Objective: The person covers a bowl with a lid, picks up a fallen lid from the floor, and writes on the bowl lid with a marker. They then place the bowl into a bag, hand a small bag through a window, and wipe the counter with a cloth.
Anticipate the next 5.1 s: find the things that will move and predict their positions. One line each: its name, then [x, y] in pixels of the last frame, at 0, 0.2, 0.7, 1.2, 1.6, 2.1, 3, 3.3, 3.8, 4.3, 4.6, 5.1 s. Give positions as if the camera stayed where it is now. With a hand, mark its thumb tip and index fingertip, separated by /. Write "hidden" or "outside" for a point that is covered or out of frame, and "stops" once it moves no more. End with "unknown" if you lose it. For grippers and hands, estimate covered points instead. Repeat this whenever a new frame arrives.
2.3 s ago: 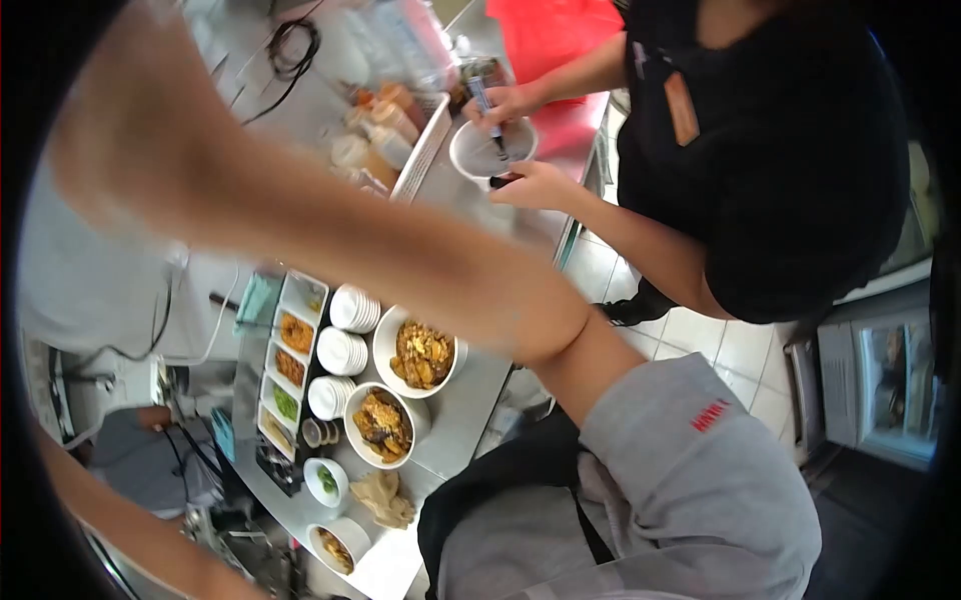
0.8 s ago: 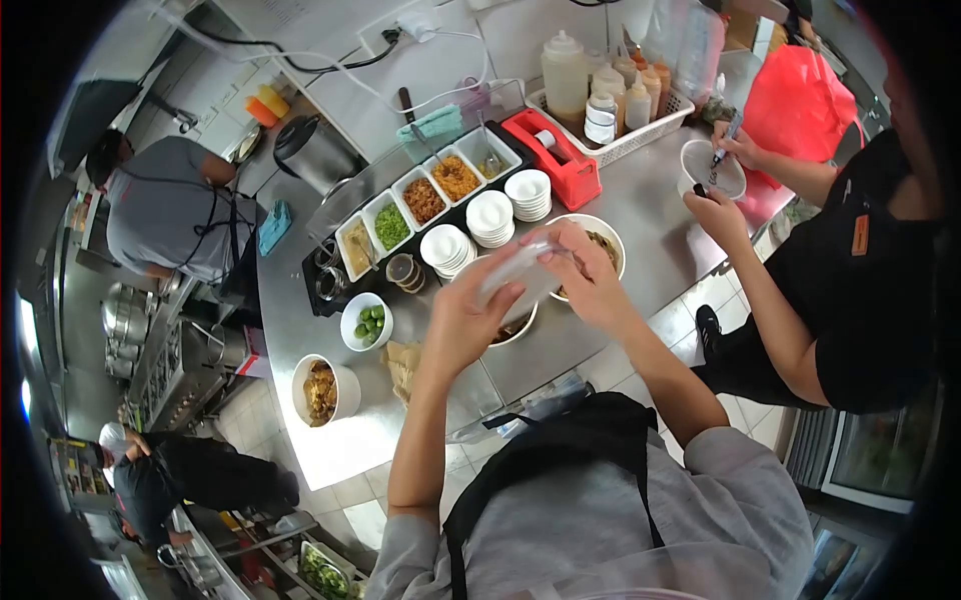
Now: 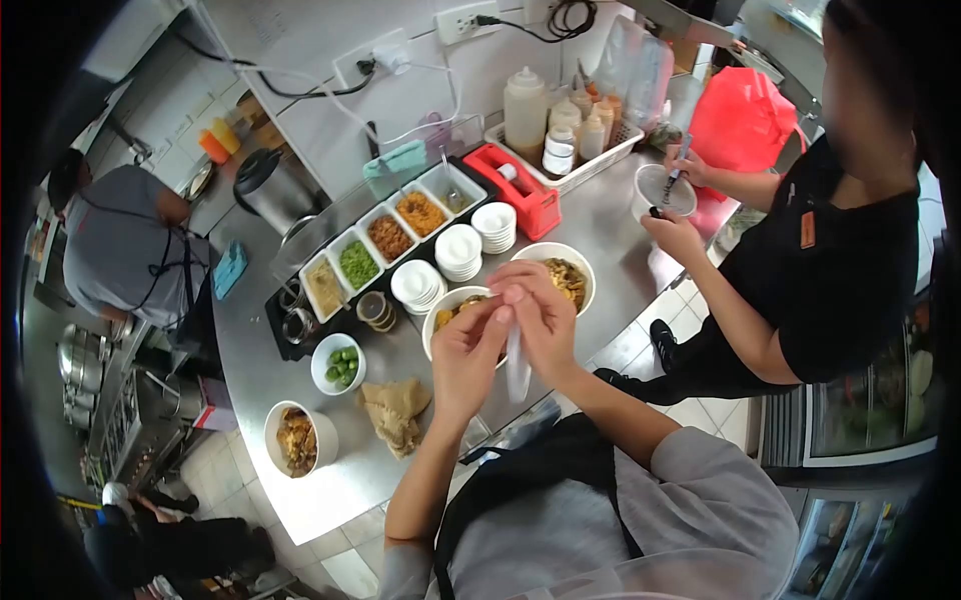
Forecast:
clear round plastic lid: [517, 354] [479, 357] [442, 348] [451, 355] [431, 373] [382, 386] [378, 434] [405, 446] [519, 289] [511, 280] [511, 267] [503, 285]
large clear round plastic lid: [514, 354] [502, 354] [485, 345] [488, 347] [478, 364] [444, 379] [432, 437] [442, 420] [436, 434] [439, 427] stops
left hand: [505, 313]/[511, 301] [495, 306]/[505, 303] [470, 296]/[484, 290] [480, 298]/[491, 292] [458, 319]/[476, 321] [417, 336]/[439, 335] [410, 413]/[420, 414] [404, 396]/[414, 399] [398, 408]/[402, 406] [406, 404]/[402, 397] [412, 406]/[407, 396] [404, 402]/[399, 394]
right hand: [513, 292]/[500, 286] [515, 286]/[498, 284] [487, 286]/[480, 280] [501, 285]/[487, 287] [472, 308]/[469, 307] [429, 322]/[429, 322] [422, 416]/[412, 408] [470, 420]/[461, 407] [526, 239]/[524, 225] [515, 289]/[509, 254] [506, 288]/[502, 252] [493, 271]/[496, 247]

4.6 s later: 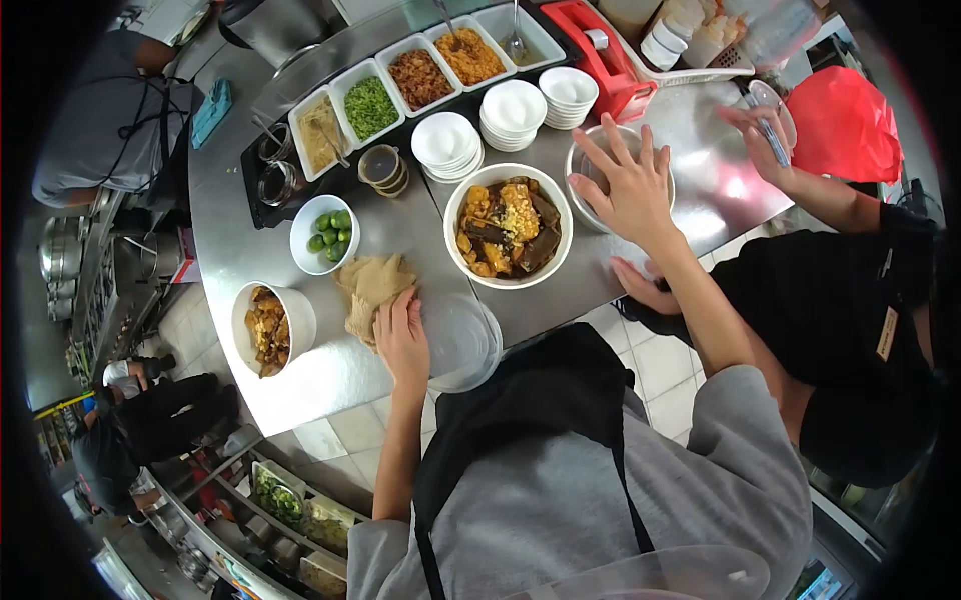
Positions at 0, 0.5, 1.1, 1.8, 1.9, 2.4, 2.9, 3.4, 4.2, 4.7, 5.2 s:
clear round plastic lid: [620, 177] [622, 158] [762, 176] stops
large clear round plastic lid: [453, 342] [451, 335] [451, 345] [452, 343] [453, 342] [443, 340] [442, 343] [441, 342] [430, 353] [458, 361] [550, 310]
left hand: [414, 303]/[410, 291] [406, 301]/[401, 289] [410, 337]/[411, 329] [413, 330]/[409, 327] [411, 330]/[409, 331] [382, 380]/[390, 382] [411, 403]/[424, 409] [357, 339]/[343, 326] [403, 368]/[385, 347] [419, 363]/[392, 324] [423, 355]/[405, 317]
right hand: [573, 183]/[580, 136] [574, 162]/[585, 132] [418, 339]/[407, 323] [418, 327]/[417, 305] [416, 326]/[416, 305] [418, 312]/[410, 288] [409, 306]/[405, 287] [398, 298]/[389, 277] [410, 338]/[419, 328] [459, 326]/[451, 319] [592, 261]/[596, 243]

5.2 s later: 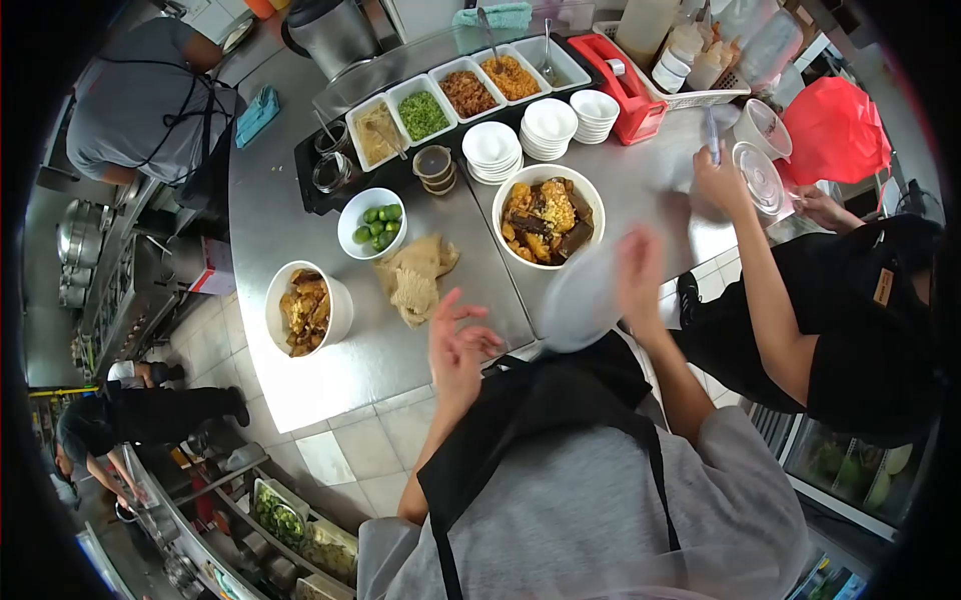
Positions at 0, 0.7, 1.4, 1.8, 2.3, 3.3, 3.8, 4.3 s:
large clear round plastic lid: [583, 297] [541, 215] [573, 216] [583, 211] [592, 196] [584, 200] stops
left hand: [472, 320]/[453, 289] [496, 187]/[480, 179] [532, 182]/[515, 163] [594, 192]/[566, 152] [577, 177]/[576, 153] [578, 280]/[579, 263] [573, 388]/[583, 385] [609, 393]/[613, 392]
right hand: [622, 241]/[624, 227] [547, 173]/[545, 147] [586, 194]/[594, 166] [586, 187]/[586, 158] [642, 165]/[635, 153] [585, 261]/[570, 283] [614, 295]/[611, 293] [605, 297]/[600, 298]

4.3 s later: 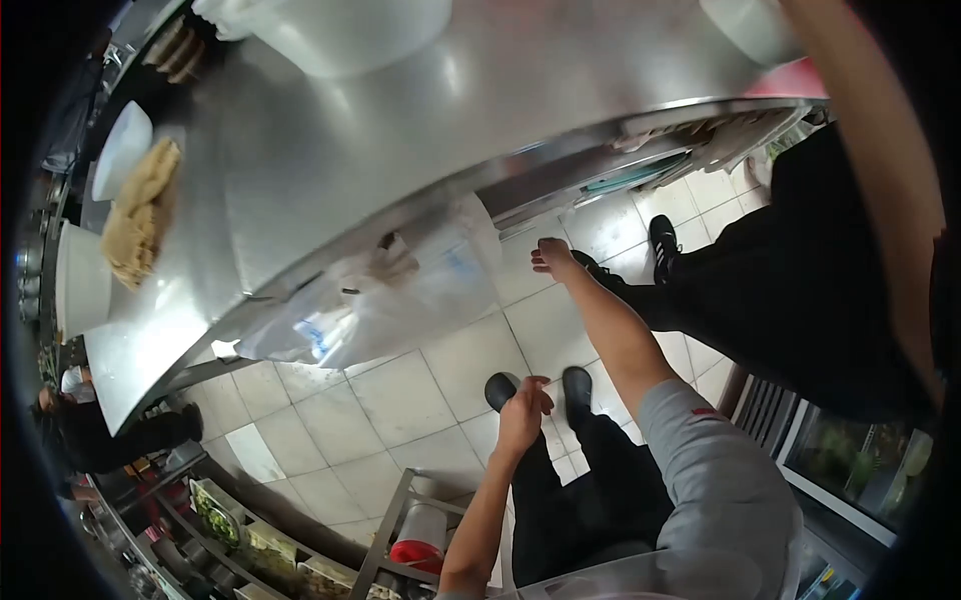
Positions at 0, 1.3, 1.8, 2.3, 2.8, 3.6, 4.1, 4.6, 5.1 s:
roll of clear tape: hidden hidden hidden hidden hidden [620, 161] [103, 401] hidden [94, 152]
left hand: [536, 389]/[545, 387] [561, 235]/[552, 236] [550, 180]/[539, 166] [551, 205]/[541, 190] [603, 303]/[593, 279] [493, 264]/[519, 220] [105, 416]/[109, 389] unknown
right hand: [537, 238]/[530, 240] [617, 173]/[611, 180] [558, 228]/[555, 198] [527, 211]/[541, 192] [560, 214]/[564, 186] [694, 180]/[637, 155] [136, 509]/[106, 413] unknown

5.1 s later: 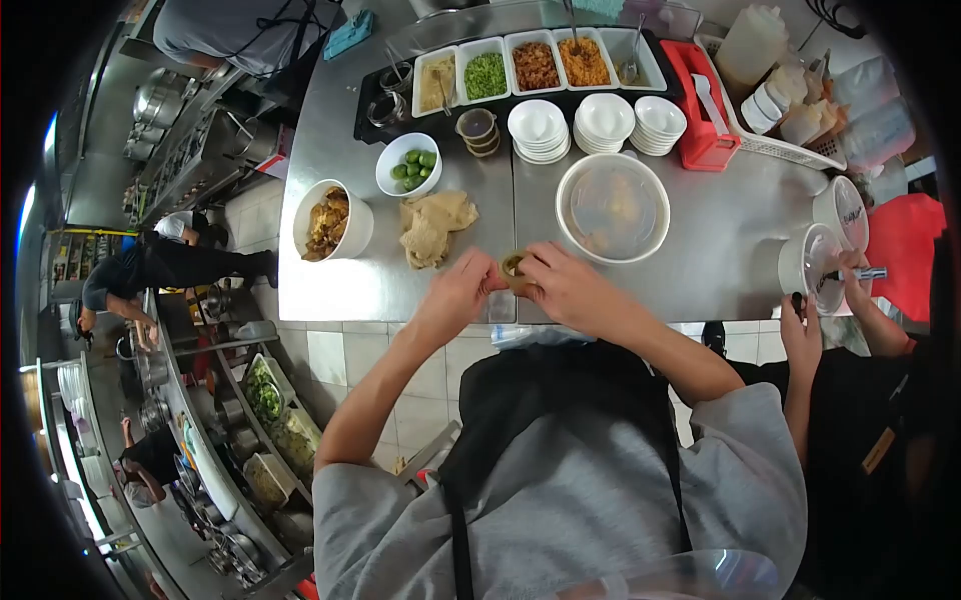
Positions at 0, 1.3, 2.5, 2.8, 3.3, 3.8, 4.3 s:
roll of clear tape: [517, 271] [489, 246] [601, 232] [634, 239] [664, 234] [682, 232] [697, 261]
small red tape spool: hidden hidden [756, 135] [708, 195] [743, 209] [729, 218] [734, 234]
used tape core with white strip: [701, 85] [701, 85] [753, 134] [707, 194] [744, 205] [731, 217] [737, 231]
left hand: [497, 283]/[491, 276] [440, 210]/[449, 215] [606, 164]/[610, 175] [665, 167]/[659, 179] [737, 206]/[720, 191] [720, 221]/[710, 218] [730, 220]/[717, 232]
right hand: [520, 292]/[522, 272] [588, 188]/[578, 169] [748, 157]/[741, 126] [698, 214]/[698, 183] [747, 214]/[748, 184] [726, 219]/[721, 208] [729, 230]/[731, 215]

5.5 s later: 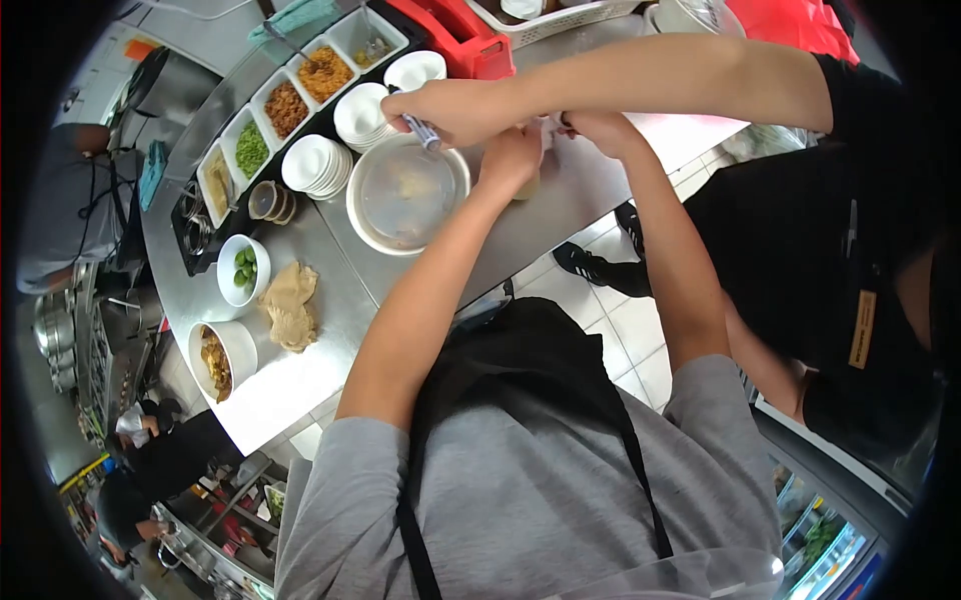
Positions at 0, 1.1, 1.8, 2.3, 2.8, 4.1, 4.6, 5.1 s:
roll of clear tape: [526, 184] [421, 212] [435, 228] [434, 220] [423, 214] [459, 179] [481, 146] [437, 54]
small red tape spool: hidden [485, 153] [454, 192] [434, 220] [426, 218] [466, 177] [488, 142] [443, 60]
used tape core with white strip: [551, 126] [537, 60] stops
left hand: [530, 124]/[525, 138] [393, 172]/[400, 175] [418, 182]/[418, 184] [407, 185]/[410, 189] [389, 185]/[389, 186] [416, 139]/[419, 142] [433, 126]/[436, 125] [422, 9]/[413, 11]
right hand: [558, 116]/[546, 109] [477, 161]/[479, 145] [442, 231]/[430, 213] [435, 212]/[441, 187] [423, 214]/[423, 194] [476, 164]/[460, 161] [502, 132]/[478, 125] [485, 59]/[480, 35]

